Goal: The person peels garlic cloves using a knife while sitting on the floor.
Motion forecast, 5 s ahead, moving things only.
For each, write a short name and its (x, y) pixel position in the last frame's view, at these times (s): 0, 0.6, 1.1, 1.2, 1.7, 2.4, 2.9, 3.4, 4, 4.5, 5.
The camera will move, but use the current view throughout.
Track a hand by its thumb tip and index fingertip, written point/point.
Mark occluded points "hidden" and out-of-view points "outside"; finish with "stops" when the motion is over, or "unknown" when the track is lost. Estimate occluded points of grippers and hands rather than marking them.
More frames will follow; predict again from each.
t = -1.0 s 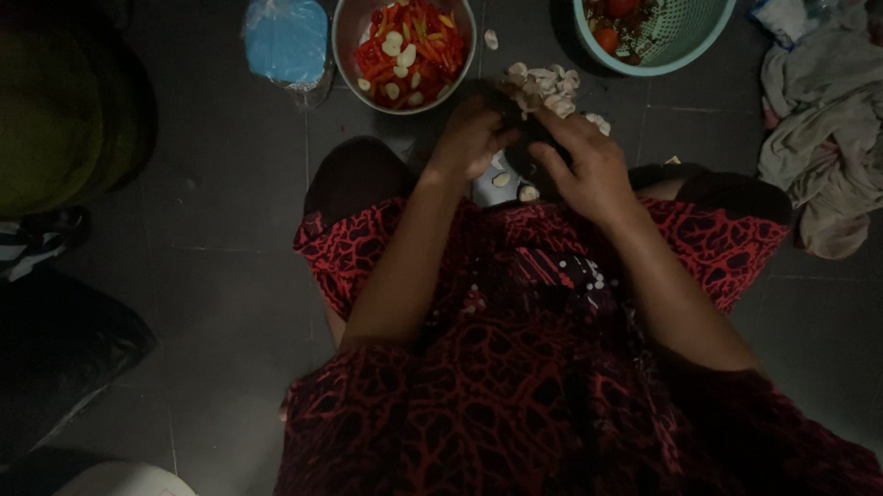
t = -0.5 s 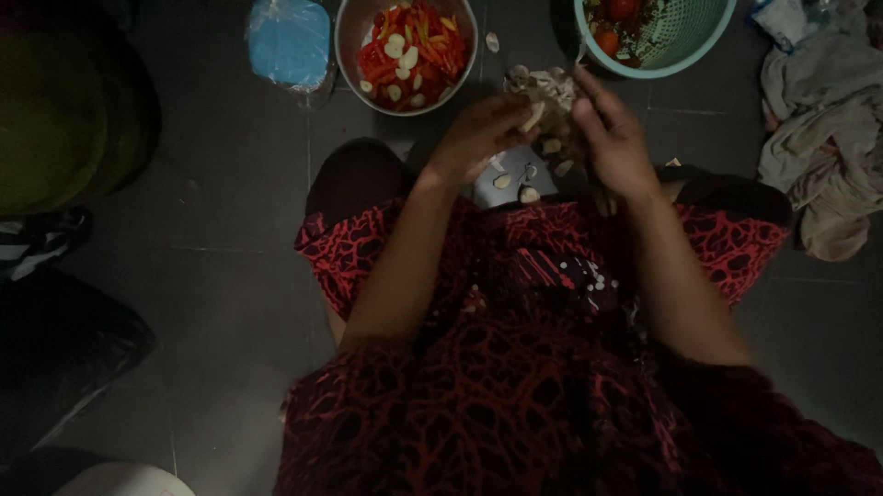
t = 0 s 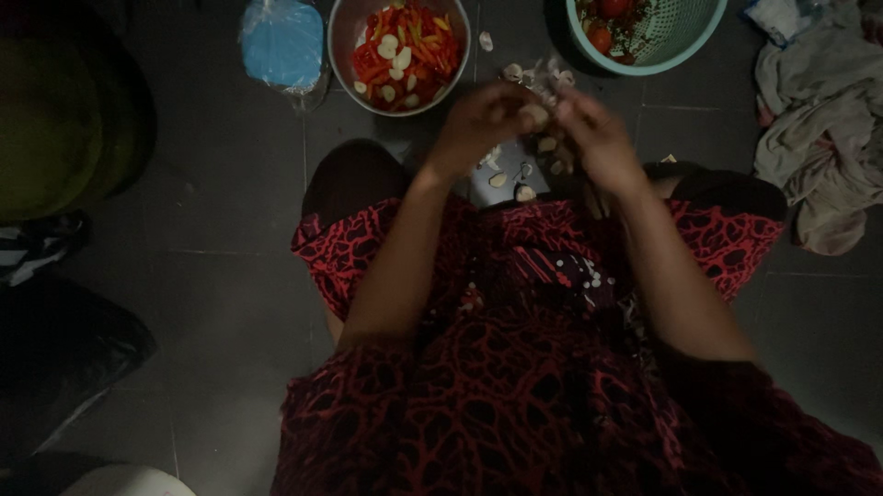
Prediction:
kitchen knife: (573, 138) (575, 121) (574, 114) (575, 115) (579, 117) (557, 118) (542, 118) (582, 115) (535, 126) (546, 115) (547, 121)
garlic clove: (534, 116) (516, 98) (525, 107) (528, 110) (542, 128) (534, 128) (528, 128) (542, 108) (527, 111) (536, 117) (534, 115)
left hand: (531, 118)/(537, 99) (500, 92)/(519, 84) (520, 109)/(520, 123) (512, 111)/(507, 127) (532, 125)/(534, 134) (501, 114)/(512, 122) (523, 116)/(533, 106) (526, 111)/(529, 121) (517, 100)/(531, 98) (528, 104)/(537, 109) (518, 106)/(534, 107)
right hand: (560, 103)/(557, 86) (554, 107)/(566, 103) (551, 122)/(553, 109) (552, 143)/(560, 123) (554, 131)/(550, 112) (551, 145)/(558, 121) (530, 135)/(534, 108) (553, 114)/(555, 108) (539, 142)/(548, 90) (545, 118)/(546, 92) (544, 132)/(541, 94)

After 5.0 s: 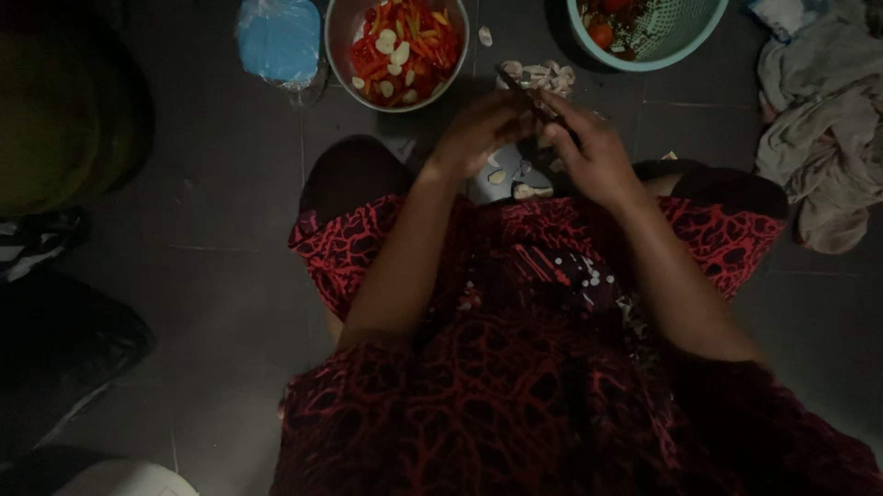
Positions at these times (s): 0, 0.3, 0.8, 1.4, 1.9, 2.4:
kitchen knife: (549, 117) (549, 114) (552, 114) (560, 118) (578, 121) (545, 115)
garlic clove: (535, 110) (535, 102) (534, 97) (539, 91) (531, 91) (528, 88)
left hand: (519, 101)/(536, 102) (520, 102)/(527, 95) (527, 97)/(530, 89) (529, 100)/(538, 83) (525, 100)/(534, 74) (515, 98)/(521, 74)
right hand: (546, 129)/(543, 90) (548, 122)/(548, 84) (553, 114)/(551, 91) (573, 93)/(550, 119) (586, 90)/(582, 69) (544, 123)/(544, 76)

